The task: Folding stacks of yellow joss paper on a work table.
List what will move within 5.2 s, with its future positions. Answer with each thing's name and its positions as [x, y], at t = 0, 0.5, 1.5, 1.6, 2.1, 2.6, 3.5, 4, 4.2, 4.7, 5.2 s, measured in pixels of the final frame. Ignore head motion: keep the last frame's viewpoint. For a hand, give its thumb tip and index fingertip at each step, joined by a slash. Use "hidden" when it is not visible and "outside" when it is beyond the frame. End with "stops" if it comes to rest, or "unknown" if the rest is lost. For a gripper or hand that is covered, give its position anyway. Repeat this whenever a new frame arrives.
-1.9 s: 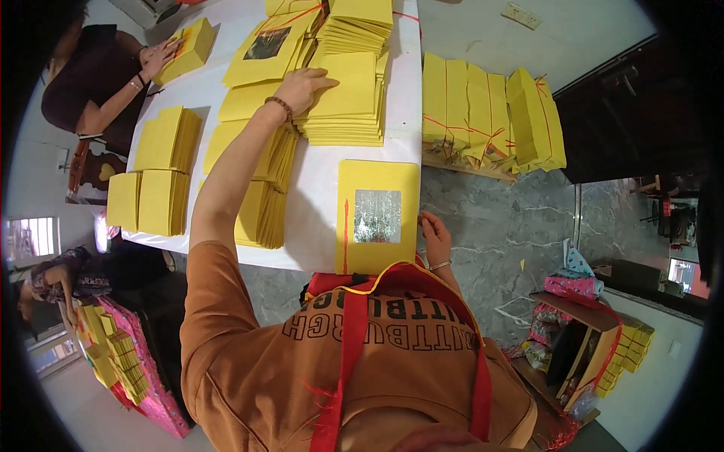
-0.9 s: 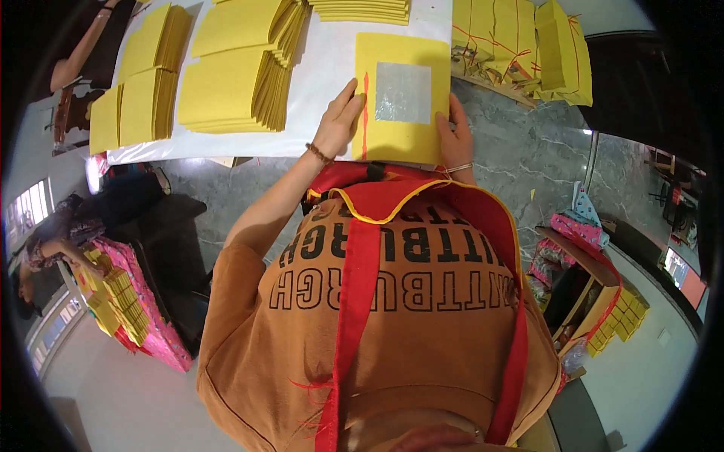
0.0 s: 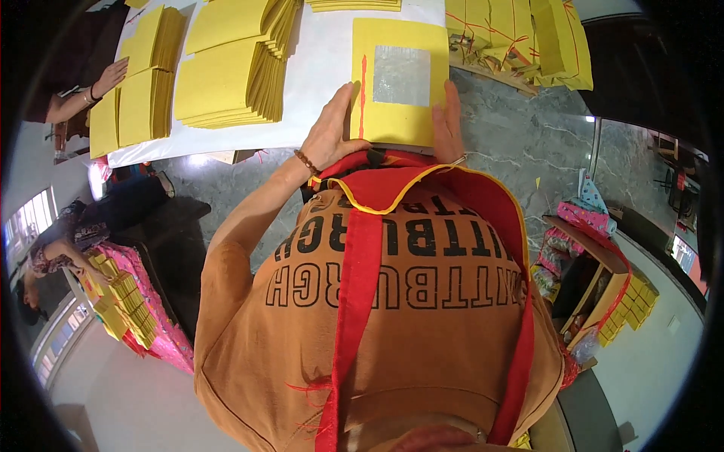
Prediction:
yellow joss paper bundle with silver foil: [399, 79] [400, 80] [400, 77] [401, 77] [401, 78] [401, 75] [401, 72] [399, 113] [397, 106] [394, 85] [395, 85]
left hand: [367, 144]/[352, 83] [365, 143]/[374, 129] [365, 110]/[362, 116] [363, 110]/[363, 116] [373, 120]/[376, 115] [357, 140]/[391, 120] [364, 114]/[365, 76] [346, 130]/[369, 119] [353, 125]/[361, 113] [355, 89]/[351, 97] [355, 83]/[347, 92]
right hand: [436, 106]/[447, 83] [436, 106]/[429, 101] [432, 119]/[430, 103] [431, 121]/[431, 101] [433, 120]/[432, 104] [436, 117]/[431, 104] [437, 115]/[435, 99] [431, 134]/[425, 122] [428, 130]/[423, 119] [427, 98]/[434, 77] [425, 100]/[434, 79]

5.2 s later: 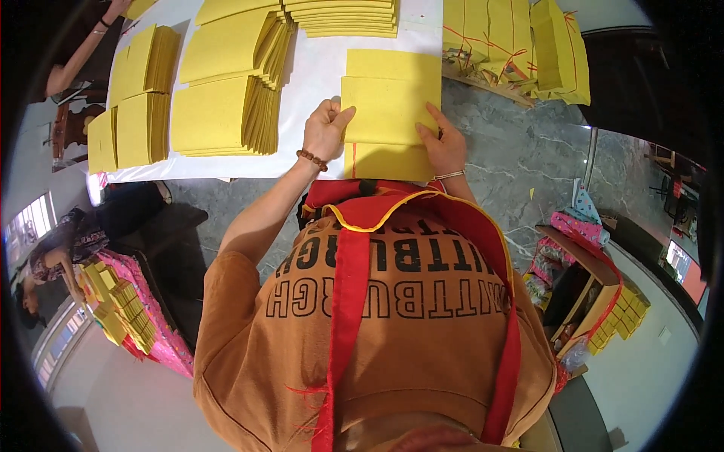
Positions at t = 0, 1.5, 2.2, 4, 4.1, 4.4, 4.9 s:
yellow joss paper bundle with silver foil: [389, 111] [386, 111] [389, 111] outside outside outside hidden
left hand: [349, 110]/[342, 118] [388, 122]/[388, 84] [394, 146]/[408, 119] outside outside outside [353, 171]/[362, 154]
right hand: [418, 128]/[428, 106] [372, 131]/[384, 93] [414, 118]/[429, 91] outside outside [426, 84]/[425, 67] [415, 136]/[414, 125]

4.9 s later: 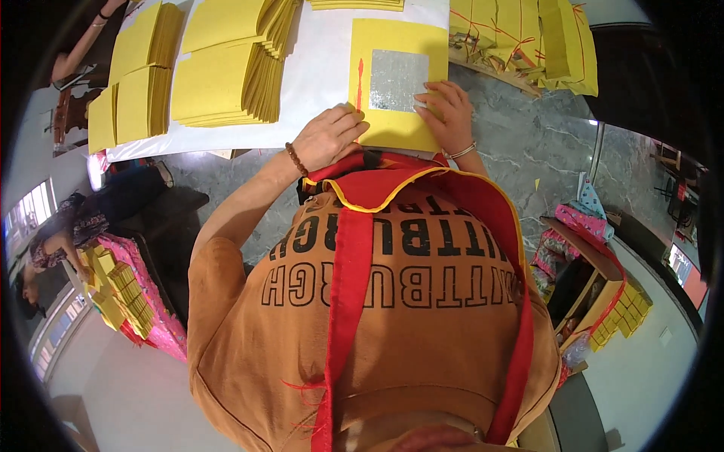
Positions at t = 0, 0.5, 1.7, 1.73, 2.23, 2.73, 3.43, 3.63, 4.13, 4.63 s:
yellow joss paper bundle with silver foil: [397, 82] [398, 78] [399, 92] [399, 97] [394, 85] stops
left hand: [356, 142]/[365, 125] [358, 116]/[357, 119] [351, 107]/[363, 93] [348, 111]/[361, 98] [351, 99]/[345, 110] [348, 87]/[346, 101] [410, 111]/[416, 80] [404, 111]/[413, 83] [396, 93]/[395, 60] [401, 124]/[400, 81]
right hand: [421, 109]/[420, 99] [449, 97]/[426, 104] [437, 118]/[430, 103] [436, 122]/[428, 108] [428, 94]/[432, 80] [424, 89]/[432, 72] [420, 90]/[428, 75] [388, 112]/[392, 82] [376, 116]/[379, 82] [408, 100]/[418, 72]

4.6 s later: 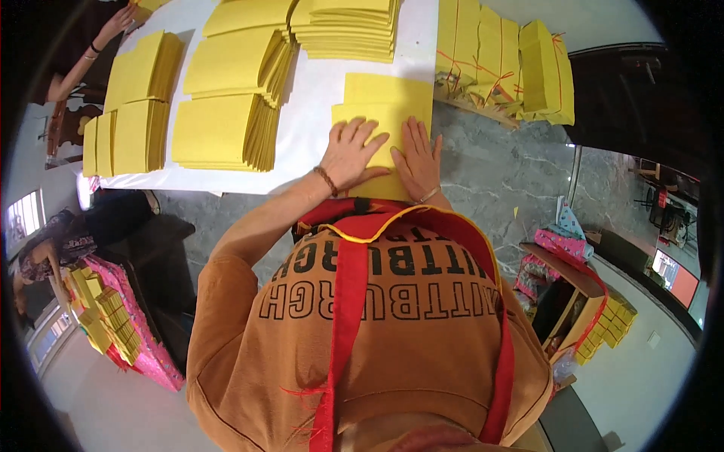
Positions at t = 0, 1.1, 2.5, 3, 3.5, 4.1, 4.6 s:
yellow joss paper bundle with silver foil: [379, 136] outside hidden hidden hidden hidden hidden
left hand: [386, 174]/[387, 134] [331, 88]/[343, 63] [347, 196]/[361, 181] [350, 174]/[350, 170] [346, 154]/[345, 158] [346, 154]/[348, 160] [306, 147]/[305, 140]
right hand: [394, 151]/[404, 124] outside [392, 159]/[394, 150] [397, 151]/[397, 147] [412, 165]/[400, 146] [409, 159]/[397, 145] [410, 157]/[400, 145]

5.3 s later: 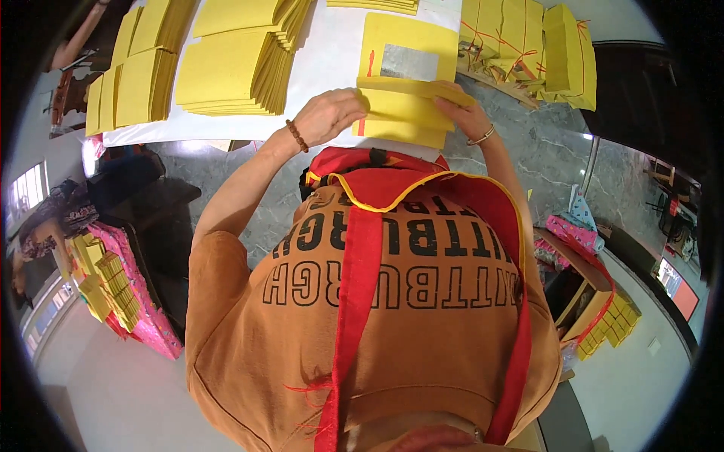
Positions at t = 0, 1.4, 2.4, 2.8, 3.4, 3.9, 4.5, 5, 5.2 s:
yellow joss paper bundle with silver foil: [408, 72] [405, 104] [404, 90] [404, 89] [402, 88] [403, 87] [402, 93] [413, 85] [425, 59]
left hand: [362, 123]/[362, 113] [360, 120]/[368, 110] [363, 87]/[353, 97] [364, 82]/[351, 85] [417, 117]/[426, 87] [398, 96]/[406, 78] [394, 131]/[405, 87] [395, 101]/[415, 79] [402, 72]/[433, 52]
right hand: [437, 99]/[432, 85] [425, 141]/[423, 127] [427, 110]/[436, 90] [426, 108]/[435, 90] [424, 109]/[435, 90] [392, 100]/[408, 72] [409, 111]/[434, 81] [451, 89]/[450, 77] [473, 72]/[463, 52]

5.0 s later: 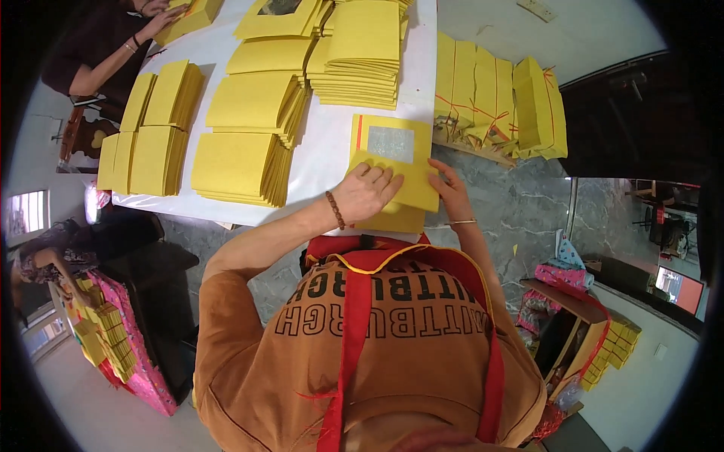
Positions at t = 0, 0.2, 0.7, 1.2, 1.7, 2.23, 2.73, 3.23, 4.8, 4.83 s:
yellow joss paper bundle with silver foil: [395, 181] [403, 167] [366, 31] [364, 34] [364, 49] hidden hidden hidden hidden hidden
left hand: [381, 195]/[397, 175] [385, 177]/[409, 159] [324, 133]/[337, 108] [332, 135]/[338, 116] [350, 186]/[362, 171] [362, 214]/[362, 209] [365, 202]/[364, 201] [365, 199]/[366, 194] [357, 185]/[353, 185] [357, 184]/[353, 186]
right hand: [428, 178]/[427, 165] [444, 166]/[436, 147] [391, 43]/[396, 35] [375, 50]/[386, 44] [407, 121]/[410, 100] [408, 196]/[402, 195] [429, 187]/[403, 193] [409, 211]/[401, 194] [411, 195]/[414, 175] [412, 195]/[414, 177]

